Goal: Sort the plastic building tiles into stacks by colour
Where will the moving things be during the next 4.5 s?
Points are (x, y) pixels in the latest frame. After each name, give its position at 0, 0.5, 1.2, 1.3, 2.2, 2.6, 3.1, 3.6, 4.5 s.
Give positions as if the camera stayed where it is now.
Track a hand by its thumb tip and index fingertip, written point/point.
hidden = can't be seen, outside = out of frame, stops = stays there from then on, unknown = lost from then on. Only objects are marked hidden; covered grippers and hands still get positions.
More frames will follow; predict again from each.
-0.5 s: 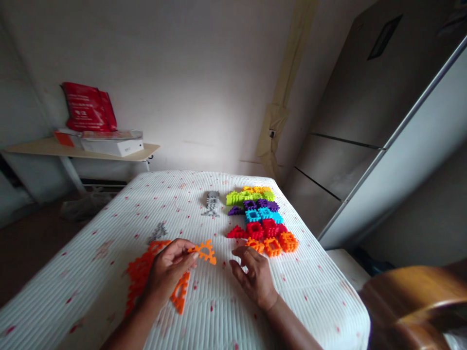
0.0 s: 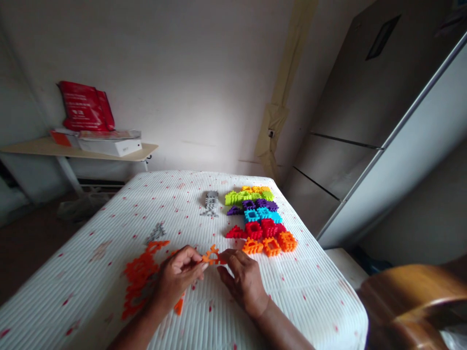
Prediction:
orange triangular tile: (212, 257) (249, 245) (250, 248) (249, 248) (251, 246) (251, 246) (251, 246) (251, 246) hidden
orange triangular tile: (155, 247) (155, 247) (155, 247) (155, 247) (155, 246) (158, 246) (208, 250) (222, 262) (249, 247)
left hand: (206, 262)/(198, 267) (207, 265)/(205, 252) (206, 265)/(205, 253) (206, 265)/(205, 253) (151, 250)/(145, 255) (152, 250)/(151, 251) (197, 254)/(201, 251) (217, 266)/(218, 266) (210, 263)/(212, 261)
right hand: (221, 267)/(217, 261) (259, 244)/(255, 243) (260, 244)/(256, 244) (261, 245)/(256, 244) (264, 248)/(257, 245) (264, 248)/(257, 246) (244, 260)/(238, 254) (234, 267)/(226, 262) (260, 243)/(255, 242)

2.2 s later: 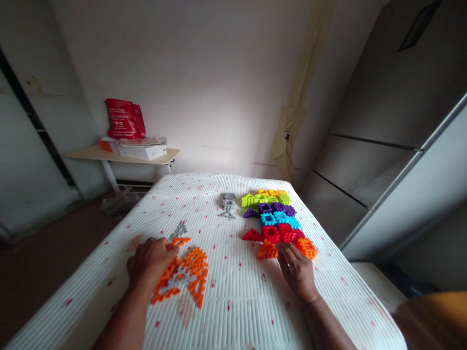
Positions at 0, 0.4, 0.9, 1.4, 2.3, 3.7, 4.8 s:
orange triangular tile: (180, 242) (182, 242) (227, 249) (241, 262) (267, 251) stops
orange square tile: (194, 259) (194, 259) (194, 259) (194, 259) (194, 259) (197, 256) (223, 256)
left hand: (176, 245)/(171, 249) (177, 245)/(176, 246) (217, 253)/(220, 250) (235, 266)/(236, 266) (229, 262)/(231, 261) (196, 258)/(197, 249) (215, 255)/(219, 263)
right hand: (281, 252)/(275, 249) (282, 253)/(274, 250) (262, 262)/(256, 256) (252, 269)/(244, 263) (278, 248)/(273, 246) (285, 247)/(279, 245) (236, 272)/(235, 255)

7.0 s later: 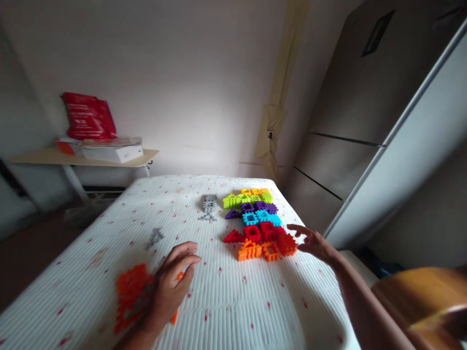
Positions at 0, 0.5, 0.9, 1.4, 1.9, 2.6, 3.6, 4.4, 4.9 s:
grey triangular tile: (155, 237) (155, 237) (153, 236) (163, 238) (173, 241) (202, 214) (205, 216) (199, 216) (199, 216)
left hand: (188, 264)/(197, 264) (125, 257)/(129, 254) (153, 247)/(152, 247) (162, 234)/(164, 234) (171, 240)/(176, 240) (164, 235)/(168, 232) (162, 237)/(167, 234) (161, 269)/(170, 264) (154, 279)/(167, 272)
right hand: (299, 245)/(287, 228) (272, 264)/(268, 263) (237, 295)/(226, 300) (216, 284)/(204, 286) (180, 240)/(176, 240) (208, 220)/(208, 216) (209, 217)/(209, 215) (207, 220)/(204, 215) (218, 213)/(218, 209)

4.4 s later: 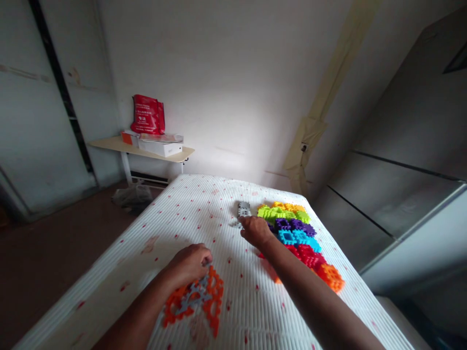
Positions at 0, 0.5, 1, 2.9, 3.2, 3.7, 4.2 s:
grey triangular tile: (204, 279) (204, 277) (203, 276) (243, 223) stops
left hand: (203, 269)/(210, 266) (198, 278)/(208, 274) (202, 267)/(208, 265) (214, 242)/(213, 242) stops
right hand: (245, 229)/(242, 223) (259, 225)/(257, 219) (253, 231)/(251, 225) (250, 227)/(249, 223) stops

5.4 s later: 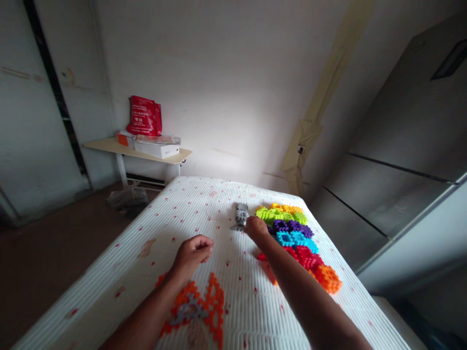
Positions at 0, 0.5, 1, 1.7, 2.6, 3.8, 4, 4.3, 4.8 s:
grey triangular tile: (189, 310) (189, 310) (189, 312) (236, 227) (240, 225) stops
orange triangular tile: (214, 292) (214, 292) (214, 292) (214, 292) (214, 292) (206, 299) (204, 293) (223, 287) (264, 310)
left hand: (212, 248)/(212, 247) (213, 246)/(211, 246) (208, 242)/(207, 242) (202, 236)/(200, 235) (204, 237)/(202, 236) (209, 243)/(207, 242) (209, 242)/(207, 242) (208, 241)/(206, 241) (227, 257)/(228, 254)
right hand: (249, 225)/(248, 224) (247, 229)/(248, 224) (199, 323)/(197, 299) (243, 235)/(237, 229) (245, 229)/(242, 226) (205, 293)/(211, 271) (202, 292)/(206, 272) (225, 301)/(221, 288) (268, 312)/(267, 314)

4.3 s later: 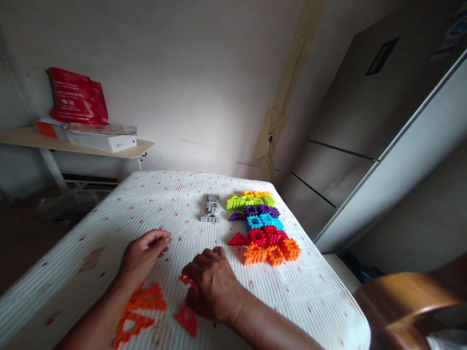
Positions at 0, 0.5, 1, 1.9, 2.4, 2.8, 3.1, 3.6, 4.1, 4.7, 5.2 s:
orange triangular tile: (187, 281) (232, 291) (259, 254) (255, 253) stops
orange triangular tile: (188, 320) (188, 320) (188, 320) (188, 320) (188, 320) (188, 320) (188, 320) (188, 320) (184, 319) (212, 304) (212, 305)
bunch of orange tiles: (139, 310) (139, 310) (139, 310) (139, 310) (139, 310) (139, 310) (139, 310) (139, 310) (138, 309) (194, 269) (195, 268)
left hand: (171, 238)/(170, 238) (193, 250)/(195, 246) (241, 259)/(244, 254) (241, 257)/(244, 257) (241, 261)/(243, 262) (241, 260)/(244, 259) (242, 259)/(245, 259) (193, 274)/(200, 268) (129, 339)/(142, 284) (194, 278)/(197, 257) (189, 271)/(192, 259)
right hand: (191, 293)/(187, 281) (237, 291)/(237, 294) (277, 260)/(273, 258) (265, 247)/(261, 248) (264, 248)/(261, 254) (262, 251)/(260, 252) (262, 252)/(259, 251) (276, 245)/(272, 244) outside/(188, 316) (221, 297)/(224, 294) (223, 302)/(215, 301)

